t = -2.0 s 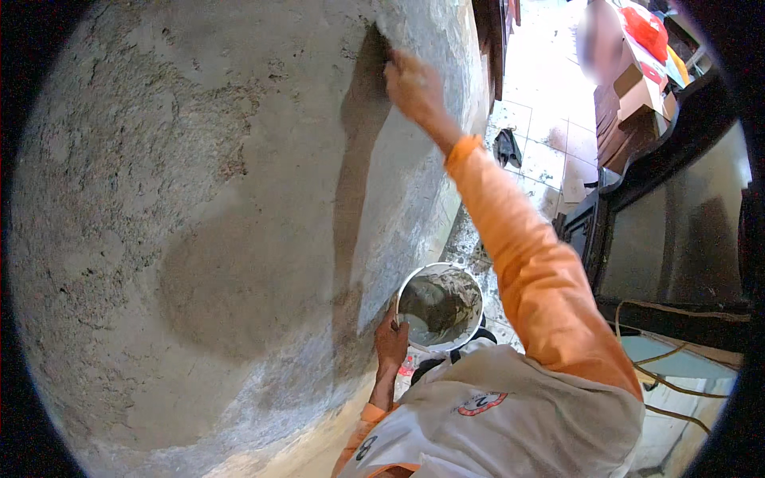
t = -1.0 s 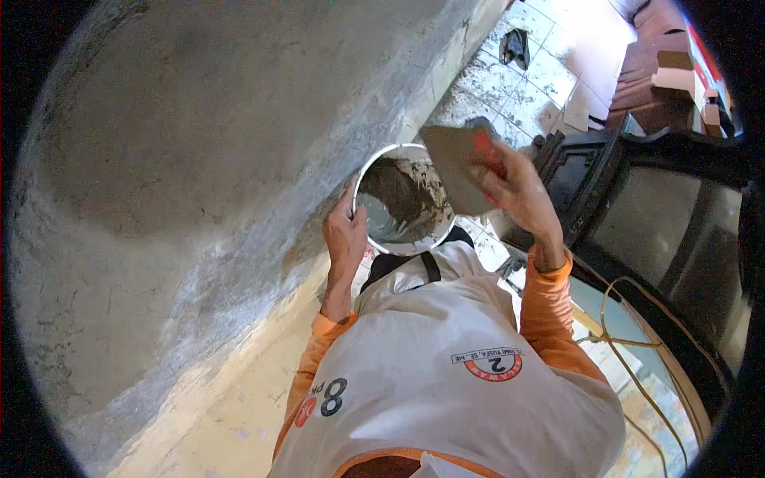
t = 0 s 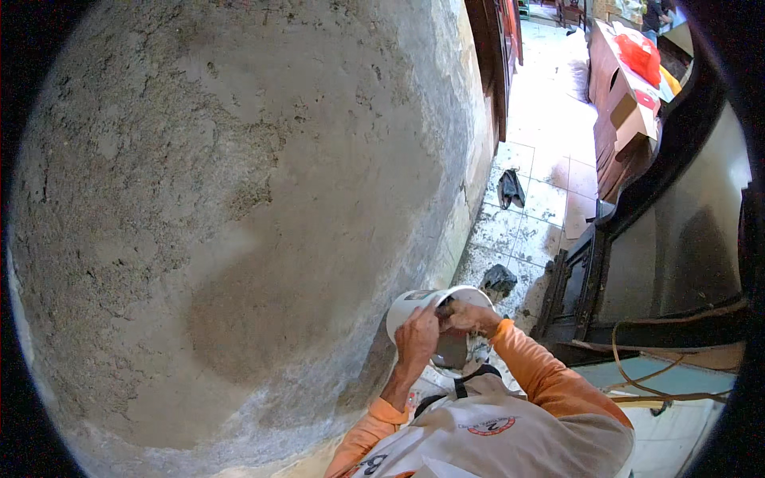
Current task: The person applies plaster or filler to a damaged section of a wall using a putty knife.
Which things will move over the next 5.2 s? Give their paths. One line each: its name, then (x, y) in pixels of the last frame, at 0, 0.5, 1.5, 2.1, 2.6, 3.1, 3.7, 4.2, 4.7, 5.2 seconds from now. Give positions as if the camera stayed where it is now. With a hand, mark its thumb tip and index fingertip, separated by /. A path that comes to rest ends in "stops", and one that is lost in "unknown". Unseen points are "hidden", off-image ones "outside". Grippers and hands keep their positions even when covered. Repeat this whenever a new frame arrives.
white plaster bucket: (441, 331) (442, 306) (433, 345) (422, 357) (415, 372) (409, 387) (408, 395) (402, 387) (411, 382) (399, 400)
red-handled putty knife: (448, 341) (462, 298) (424, 73) (396, 59) (346, 44) (266, 62) (147, 154) (439, 106) (374, 78) (261, 130)
left hand: (431, 318)/(434, 301) (405, 314)/(399, 298) (396, 356)/(391, 336) (388, 366)/(383, 348) (383, 375)/(380, 358) (380, 389)/(375, 373) (379, 401)/(374, 381) (375, 402)/(363, 386) (383, 402)/(373, 386) (371, 413)/(365, 395)
right hand: (449, 328)/(441, 323) (470, 282)/(463, 276) (430, 60)/(431, 55) (394, 45)/(395, 40) (335, 26)/(343, 18) (239, 51)/(254, 35) (122, 154)/(134, 123) (444, 94)/(445, 85) (369, 73)/(371, 61) (248, 142)/(261, 113)

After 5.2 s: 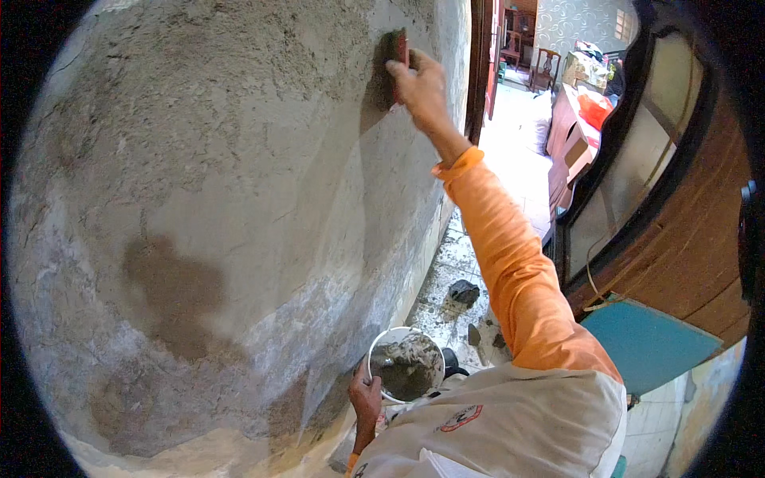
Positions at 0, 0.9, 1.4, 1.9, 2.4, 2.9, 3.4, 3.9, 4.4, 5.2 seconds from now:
white plaster bucket: (405, 364) (412, 352) (426, 326) (429, 316) (429, 315) (428, 311) (422, 313) (422, 318) (420, 317) (429, 311)
red-handled putty knife: (398, 66) (446, 38) (400, 140) (411, 43) (414, 47) (405, 105) (401, 167) (422, 101) (441, 92) (406, 138)
left hand: (376, 381)/(367, 363) (387, 373)/(371, 359) (404, 348)/(389, 335) (409, 340)/(390, 325) (410, 338)/(391, 326) (409, 332)/(389, 321) (402, 331)/(384, 318) (401, 336)/(387, 326) (400, 343)/(390, 334) (408, 331)/(396, 314)
right hand: (391, 67)/(398, 58) (454, 59)/(454, 50) (413, 158)/(407, 134) (417, 74)/(417, 50) (424, 78)/(423, 52) (419, 128)/(414, 103) (412, 184)/(408, 158) (426, 129)/(427, 109) (445, 102)/(445, 94) (419, 161)/(416, 138)

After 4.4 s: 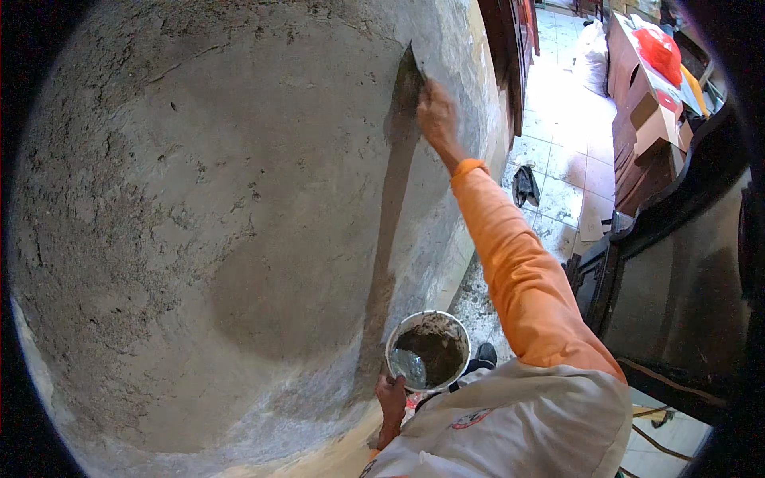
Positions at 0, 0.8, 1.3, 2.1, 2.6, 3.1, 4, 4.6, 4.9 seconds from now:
white plaster bucket: (428, 351) (433, 353) (428, 365) (409, 423) (417, 469) outside (426, 458) (394, 427) (388, 421)
red-handled putty knife: (412, 79) (348, 197) (421, 147) (360, 348) (449, 410) outside (433, 448) (420, 392) (422, 175)
left hand: (401, 380)/(395, 369) (405, 375)/(396, 356) (404, 393)/(391, 375) (400, 447)/(379, 435) outside/(383, 474) outside (391, 465)/(384, 454) (366, 445)/(354, 432) (363, 443)/(349, 430)
right hand: (422, 94)/(420, 81) (375, 223)/(360, 195) (419, 175)/(423, 153) (374, 369)/(372, 356) (454, 412)/(451, 406) outside (429, 450)/(425, 436) (435, 384)/(427, 373) (440, 182)/(440, 163)

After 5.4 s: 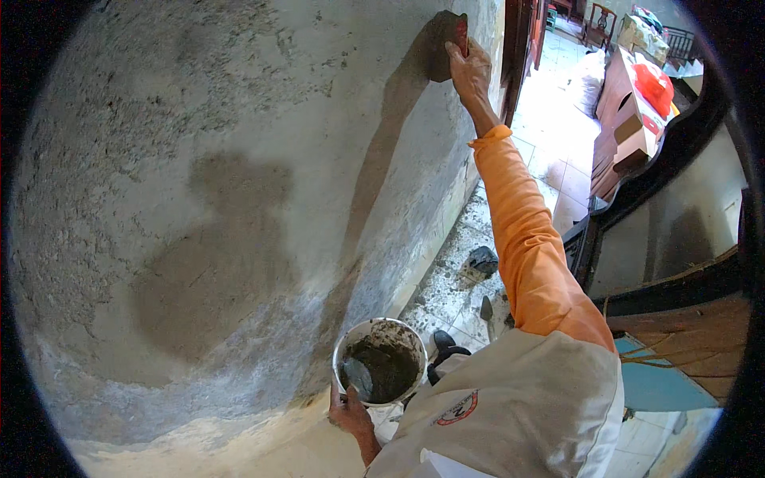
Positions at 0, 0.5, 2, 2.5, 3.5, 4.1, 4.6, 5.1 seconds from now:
white plaster bucket: (380, 362) (379, 357) (379, 355) (372, 368) (376, 359) (383, 353) (389, 354) (393, 353)
red-handled putty knife: (448, 45) (424, 98) (424, 66) (308, 80) (321, 214) (311, 221) (370, 17) (350, 220)
left hand: (352, 389)/(336, 376) (350, 384)/(336, 367) (349, 378)/(337, 362) (342, 390)/(327, 373) (344, 381)/(333, 365) (352, 379)/(341, 365) (361, 379)/(349, 364) (362, 376)/(347, 360)
right hand: (448, 45)/(453, 41) (431, 109)/(436, 97) (439, 68)/(437, 58) (319, 136)/(313, 97) (348, 237)/(332, 208) (341, 244)/(322, 215) (397, 63)/(390, 30) (383, 234)/(366, 211)

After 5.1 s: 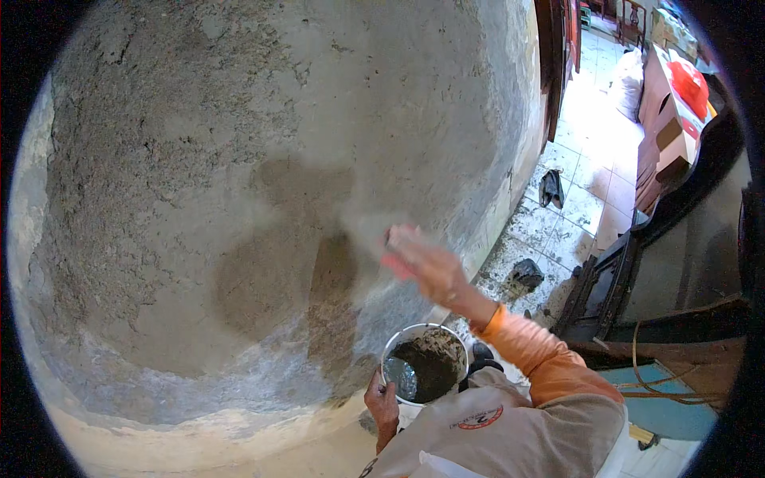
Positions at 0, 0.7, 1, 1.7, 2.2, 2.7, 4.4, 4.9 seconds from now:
white plaster bucket: (424, 363) (424, 370) (421, 365) (429, 356) (425, 357) (428, 347) (439, 339) (438, 342)
red-handled putty knife: (380, 239) (364, 287) (490, 118) (485, 124) (512, 76) (463, 135) (501, 54) (409, 188)
left hand: (392, 384)/(379, 368) (392, 388)/(381, 373) (394, 392)/(382, 373) (401, 383)/(386, 364) (398, 381)/(384, 362) (398, 368)/(386, 352) (410, 361)/(400, 343) (407, 363)/(397, 346)
right hand: (412, 252)/(395, 231) (397, 299)/(380, 277) (491, 131)/(490, 127) (492, 132)/(485, 129) (512, 83)/(507, 78) (474, 143)/(473, 135) (493, 73)/(494, 55) (434, 199)/(425, 173)

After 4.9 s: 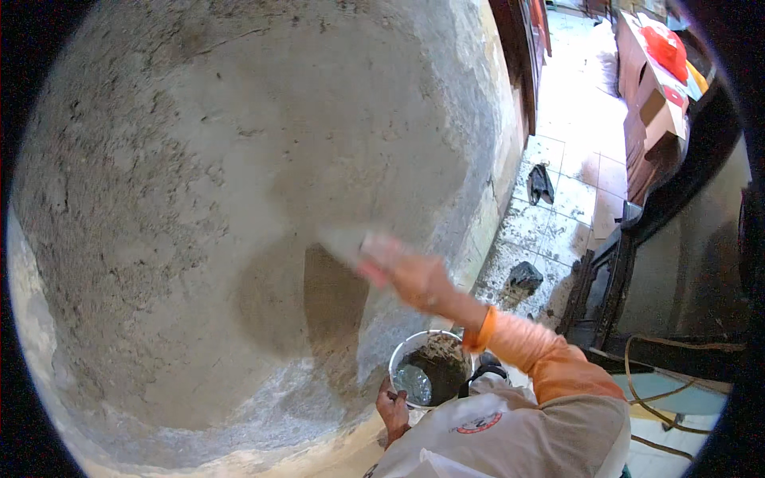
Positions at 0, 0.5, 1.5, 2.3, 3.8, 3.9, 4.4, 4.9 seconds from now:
white plaster bucket: (430, 369) (429, 372) (424, 384) (413, 395) (398, 458) (403, 452) (410, 421) (395, 449)
red-handled putty knife: (356, 250) (319, 200) (367, 260) (416, 109) (464, 282) (480, 248) (472, 164) (356, 296)
left hand: (402, 393)/(390, 377) (405, 397)/(390, 382) (401, 408)/(387, 396) (391, 422)/(375, 409) (383, 477)/(369, 465) (386, 473)/(371, 461) (400, 449)/(383, 442) (381, 472)/(366, 459)
right hand: (385, 254)/(369, 233) (345, 230)/(324, 202) (401, 276)/(381, 262) (430, 146)/(427, 126) (464, 291)/(466, 278) (480, 257)/(481, 245) (472, 168)/(471, 165) (365, 316)/(368, 299)

